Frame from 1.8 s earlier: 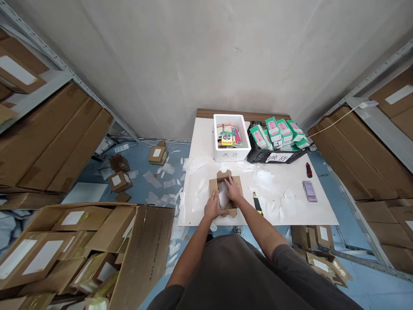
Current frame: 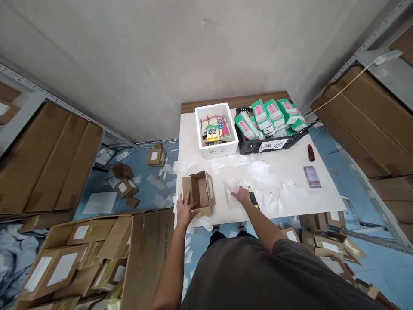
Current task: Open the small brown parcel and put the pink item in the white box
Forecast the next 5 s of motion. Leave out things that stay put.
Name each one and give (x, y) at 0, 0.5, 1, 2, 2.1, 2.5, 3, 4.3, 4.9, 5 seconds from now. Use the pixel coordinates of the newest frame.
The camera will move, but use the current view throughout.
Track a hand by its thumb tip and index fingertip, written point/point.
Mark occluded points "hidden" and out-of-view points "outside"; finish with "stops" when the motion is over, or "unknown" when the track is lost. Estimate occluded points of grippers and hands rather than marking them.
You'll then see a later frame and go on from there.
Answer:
flat pink packet: (232, 191) (233, 190) (234, 191) (234, 190) (234, 190) (234, 193) (233, 192) (229, 170) (233, 165) (231, 165)
white foam wrapping: (232, 191) (235, 188) (236, 189) (219, 193) (220, 194) (222, 193) (227, 189) stops
black and yellow utility knife: (254, 199) (257, 193) (265, 196) (265, 196) (265, 196) (264, 192) (265, 199) stops
left hand: (196, 210)/(196, 204) (235, 202)/(235, 193) (232, 199)/(232, 196) (223, 203)/(224, 204) (226, 203)/(226, 204) (225, 202)/(225, 196) (234, 198)/(231, 194) (234, 187)/(227, 169) (231, 186)/(225, 171) (237, 186)/(230, 170)
right hand: (232, 194)/(238, 190) (257, 198)/(258, 194) (244, 195)/(245, 191) (235, 198)/(234, 196) (236, 197)/(235, 197) (261, 194)/(261, 193) (239, 197)/(239, 193) (237, 192)/(237, 179) (241, 187)/(240, 173) (237, 190)/(235, 175)

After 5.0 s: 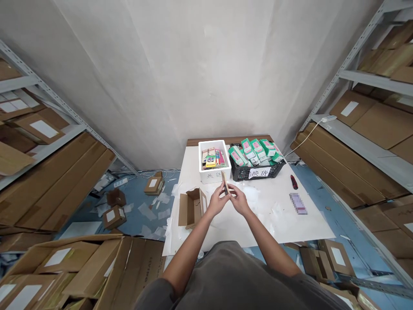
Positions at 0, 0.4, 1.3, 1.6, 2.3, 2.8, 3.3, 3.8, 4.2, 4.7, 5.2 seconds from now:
small brown cardboard box: (192, 208) (192, 208) (192, 208) (192, 208) (192, 208) (192, 208) (192, 208) (192, 209) (197, 209) (209, 211) (232, 202)
flat pink packet: (225, 184) (224, 186) (222, 186) (220, 185) (221, 165) (221, 165) (221, 165) hidden hidden hidden hidden
white foam wrapping: (219, 197) (219, 197) (219, 197) (219, 197) (219, 197) (219, 197) (232, 210) (204, 201) (206, 205) (208, 209) (232, 205)
left hand: (227, 193)/(223, 182) (220, 193)/(217, 180) (228, 187)/(221, 178) (216, 182)/(213, 174) (209, 161)/(207, 156) (220, 218)/(219, 209) (222, 223)/(225, 222) (193, 215)/(195, 210) (195, 231)/(195, 225) (200, 235)/(202, 228) (223, 221)/(227, 222)
right hand: (227, 196)/(226, 185) (234, 192)/(234, 182) (233, 189)/(230, 179) (229, 182)/(229, 175) (222, 160)/(225, 159) (239, 220)/(238, 213) (237, 223)/(237, 224) (207, 197)/(210, 193) unknown

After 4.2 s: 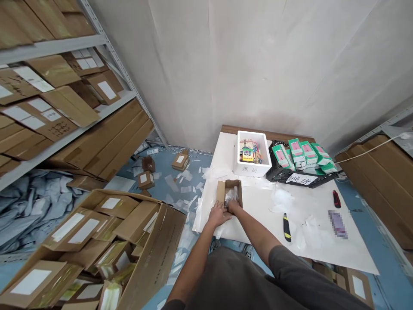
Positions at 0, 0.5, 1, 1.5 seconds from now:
small brown cardboard box: (230, 196) (240, 201) (270, 201) outside
white foam wrapping: (244, 196) (240, 199) (270, 204) outside
left hand: (229, 217)/(228, 211) (230, 221)/(233, 215) (262, 217)/(265, 220) outside

